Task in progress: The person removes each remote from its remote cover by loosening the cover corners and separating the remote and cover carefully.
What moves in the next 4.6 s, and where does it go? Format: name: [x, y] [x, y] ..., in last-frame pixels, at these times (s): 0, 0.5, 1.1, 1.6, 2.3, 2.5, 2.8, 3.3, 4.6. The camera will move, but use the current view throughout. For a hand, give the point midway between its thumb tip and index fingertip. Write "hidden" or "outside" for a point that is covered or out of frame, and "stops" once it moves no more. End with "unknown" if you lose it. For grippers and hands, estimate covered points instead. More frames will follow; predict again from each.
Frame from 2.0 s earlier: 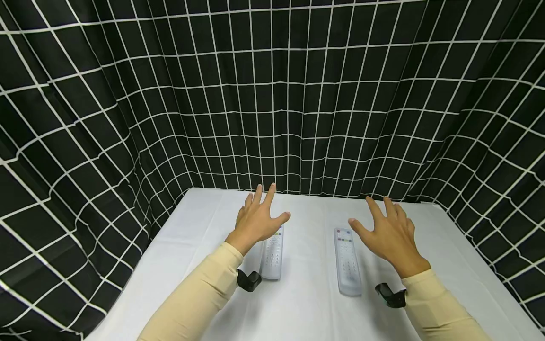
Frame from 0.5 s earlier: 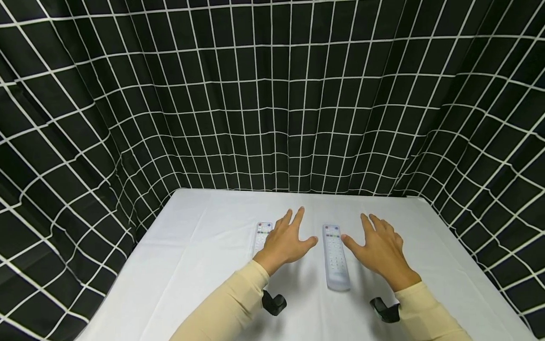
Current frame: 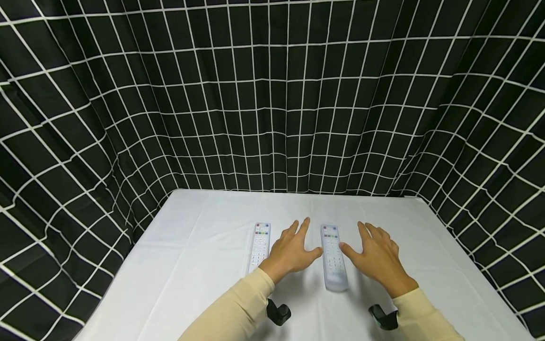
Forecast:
left hand: [320, 232] [325, 242] [328, 251] [333, 259] [338, 277] [337, 278] [335, 280] [333, 278] [342, 255]
right hand: [357, 233] [355, 241] [353, 247] [353, 255] [348, 265] [345, 270] [343, 275] [347, 281] [353, 254]

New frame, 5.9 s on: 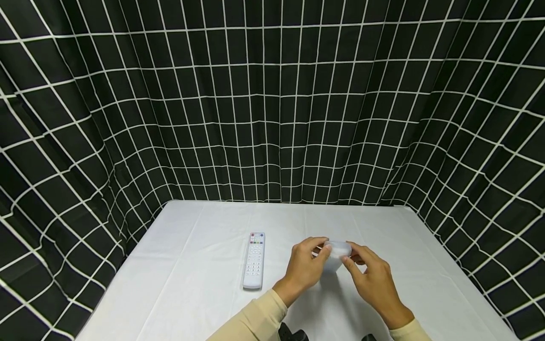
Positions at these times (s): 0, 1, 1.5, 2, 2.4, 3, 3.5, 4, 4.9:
white remote control: [335, 256] [333, 257] [333, 257] [333, 259] [334, 264] [333, 269] [333, 270] [332, 274] [331, 281]
translucent silicone remote cover: [335, 256] [333, 257] [333, 257] [333, 259] [334, 264] [333, 269] [333, 270] [332, 274] [331, 281]
left hand: [337, 244] [334, 249] [332, 254] [333, 254] [334, 256] [334, 259] [330, 263] [329, 266] [329, 274]
right hand: [350, 252] [348, 250] [347, 257] [348, 256] [347, 256] [346, 258] [346, 261] [346, 266] [346, 273]

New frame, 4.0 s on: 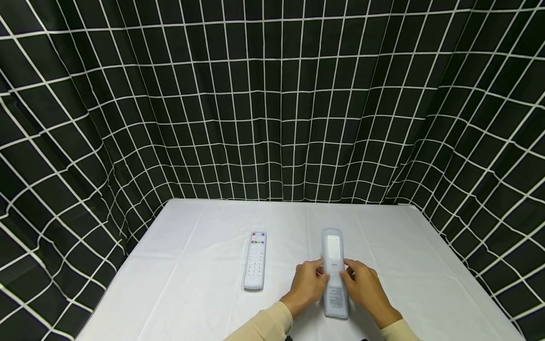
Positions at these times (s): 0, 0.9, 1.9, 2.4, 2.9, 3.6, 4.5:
white remote control: [335, 275] [334, 282] [333, 289] [333, 288] [335, 292] [336, 287] [337, 283]
translucent silicone remote cover: [335, 275] [334, 282] [333, 289] [333, 288] [335, 292] [336, 287] [337, 283]
left hand: [331, 267] [332, 275] [331, 286] [329, 279] [333, 280] [331, 262] [335, 247]
right hand: [349, 267] [349, 274] [347, 281] [345, 277] [349, 273] [348, 262] [351, 249]

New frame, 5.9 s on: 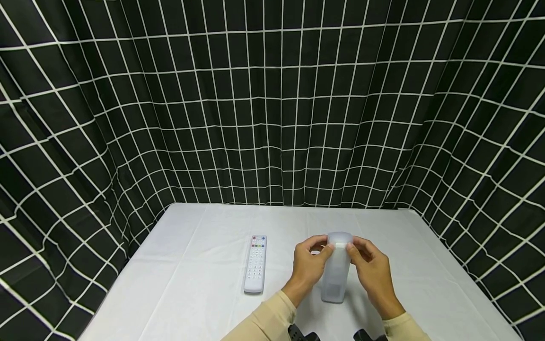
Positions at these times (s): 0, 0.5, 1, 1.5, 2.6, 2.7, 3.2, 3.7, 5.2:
translucent silicone remote cover: [336, 269] [337, 270] [339, 273] [338, 275] [337, 274] [336, 274] [336, 275] [337, 275] [335, 281]
left hand: [337, 242] [340, 242] [344, 244] [343, 246] [337, 243] [337, 243] [335, 249] [335, 248] [329, 267]

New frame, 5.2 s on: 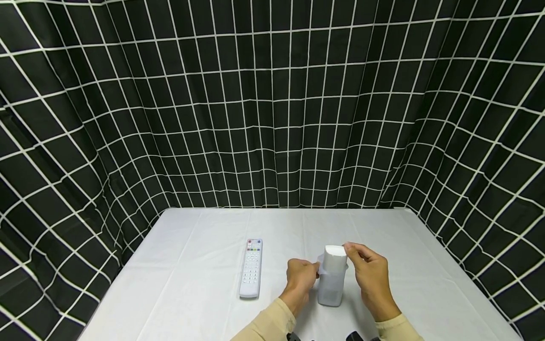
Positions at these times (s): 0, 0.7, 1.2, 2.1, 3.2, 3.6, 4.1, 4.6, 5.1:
translucent silicone remote cover: [330, 283] [331, 287] [331, 289] [337, 288] [336, 287] [334, 287] [343, 288] stops
left hand: [324, 269] [324, 276] [323, 279] [338, 268] [346, 267] [349, 267] [344, 264] [344, 270] [340, 272]

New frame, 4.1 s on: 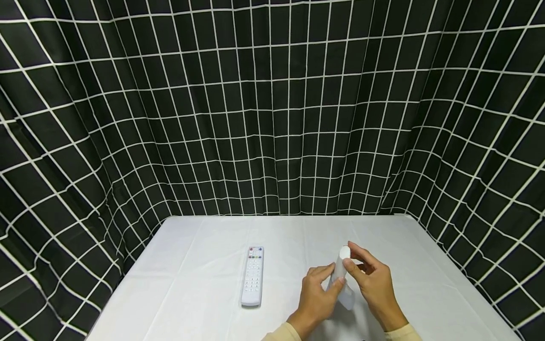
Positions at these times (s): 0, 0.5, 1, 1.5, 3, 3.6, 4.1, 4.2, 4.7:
left hand: [345, 269] [345, 275] [342, 277] [338, 287] [338, 297] [343, 291] [346, 287] [346, 286] [345, 281]
right hand: [352, 251] [350, 251] [347, 251] [350, 251] [346, 253] [348, 258] [354, 256] [356, 256] [362, 258]

